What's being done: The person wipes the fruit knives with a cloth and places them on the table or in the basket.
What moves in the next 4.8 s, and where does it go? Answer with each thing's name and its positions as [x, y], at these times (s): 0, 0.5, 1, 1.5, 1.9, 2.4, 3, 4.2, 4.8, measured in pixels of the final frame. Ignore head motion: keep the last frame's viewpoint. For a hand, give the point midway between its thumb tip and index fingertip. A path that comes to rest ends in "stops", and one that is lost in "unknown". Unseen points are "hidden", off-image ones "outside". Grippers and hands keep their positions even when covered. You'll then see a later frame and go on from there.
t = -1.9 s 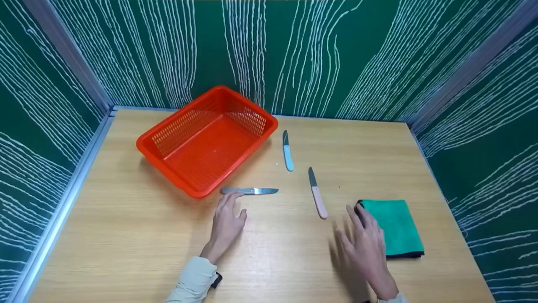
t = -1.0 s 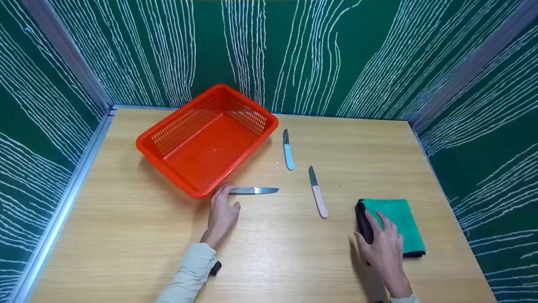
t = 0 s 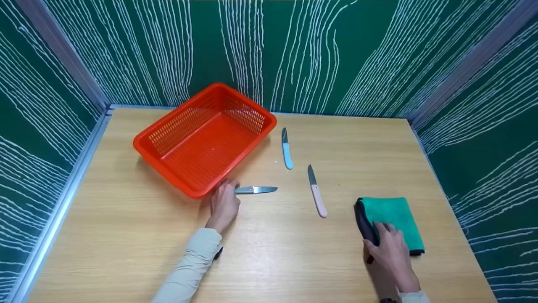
fruit knife with pale gray-green handle: [249, 190] [250, 191] [249, 190] [253, 187] [254, 186] [252, 187] [255, 187] [272, 197] [281, 205]
green cloth with black trim: [390, 222] [390, 222] [390, 222] [390, 222] [390, 222] [390, 221] [387, 221] [379, 217] [364, 203]
left hand: [248, 189] [249, 189] [249, 189] [256, 188] [258, 189] [258, 188] [259, 187] [268, 199] [276, 209]
right hand: [380, 229] [390, 230] [389, 230] [390, 230] [390, 230] [394, 230] [397, 229] [407, 212] [389, 198]

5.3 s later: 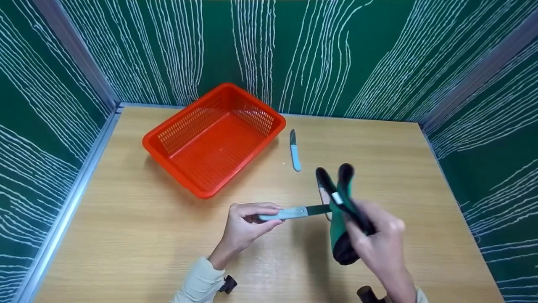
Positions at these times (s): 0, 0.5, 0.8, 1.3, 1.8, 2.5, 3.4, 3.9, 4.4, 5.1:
green cloth with black trim: [344, 214] [329, 209] [332, 211] [347, 219] [347, 215] [327, 212] [351, 219] [333, 216] [329, 212] [334, 211]
left hand: [290, 216] [293, 221] [292, 221] [289, 222] [292, 224] [290, 224] [284, 226] [292, 225] [290, 221] [285, 219]
right hand: [357, 208] [331, 220] [339, 222] [365, 210] [370, 206] [334, 226] [370, 212] [356, 216] [338, 226] [354, 221]

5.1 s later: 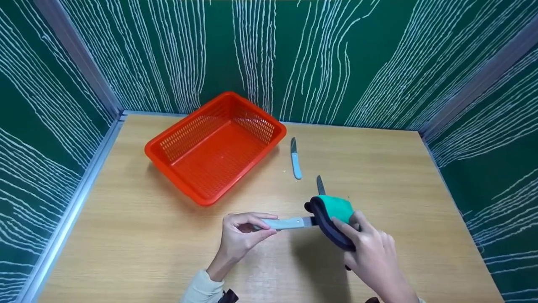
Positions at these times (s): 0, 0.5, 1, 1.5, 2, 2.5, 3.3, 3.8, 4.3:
green cloth with black trim: [334, 220] [350, 223] [334, 220] [320, 216] [325, 217] [340, 219] [347, 223] [347, 221] [342, 220]
left hand: [284, 228] [277, 227] [283, 226] [287, 229] [283, 228] [278, 223] [279, 214] [282, 219] [284, 222]
right hand: [353, 229] [368, 216] [353, 213] [332, 226] [345, 225] [360, 220] [370, 222] [368, 218] [362, 214]

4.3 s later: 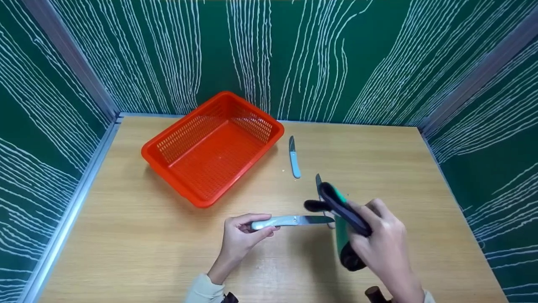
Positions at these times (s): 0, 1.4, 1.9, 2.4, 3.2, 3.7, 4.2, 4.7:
green cloth with black trim: [341, 219] [333, 221] [347, 222] [325, 220] [328, 220] [336, 224] [333, 218] [322, 219]
right hand: [361, 213] [353, 227] [362, 214] [334, 230] [346, 230] [356, 229] [350, 219] [335, 230]

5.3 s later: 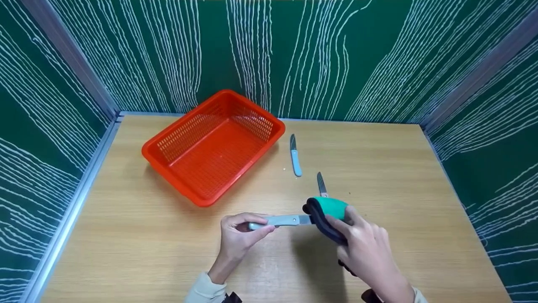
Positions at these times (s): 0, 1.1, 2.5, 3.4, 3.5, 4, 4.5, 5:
fruit knife with pale gray-green handle: [290, 221] [291, 219] [277, 205] [227, 153] [221, 151] [202, 137] [196, 133] [195, 143]
green cloth with black trim: [329, 219] [336, 216] [344, 227] [353, 233] [354, 234] [357, 234] stops
left hand: [281, 224] [285, 222] [267, 211] [223, 162] [218, 157] [199, 141] [197, 134] [192, 139]
right hand: [348, 226] [353, 213] [361, 227] [368, 230] [369, 230] [371, 230] stops

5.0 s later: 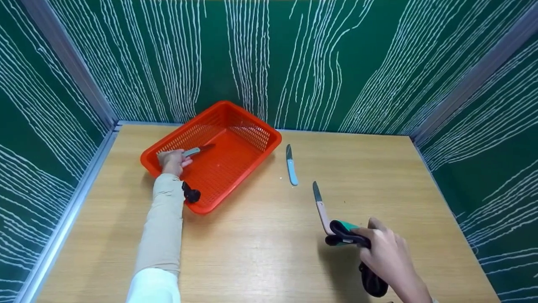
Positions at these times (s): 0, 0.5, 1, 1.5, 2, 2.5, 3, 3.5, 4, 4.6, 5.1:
green cloth with black trim: [354, 239] [357, 240] [360, 242] stops
left hand: [190, 148] [192, 155] [197, 151] [214, 129] [249, 129] [272, 138] [288, 147] [301, 161] [304, 167] [306, 172] [302, 171]
right hand: [369, 236] [372, 237] [374, 239] stops

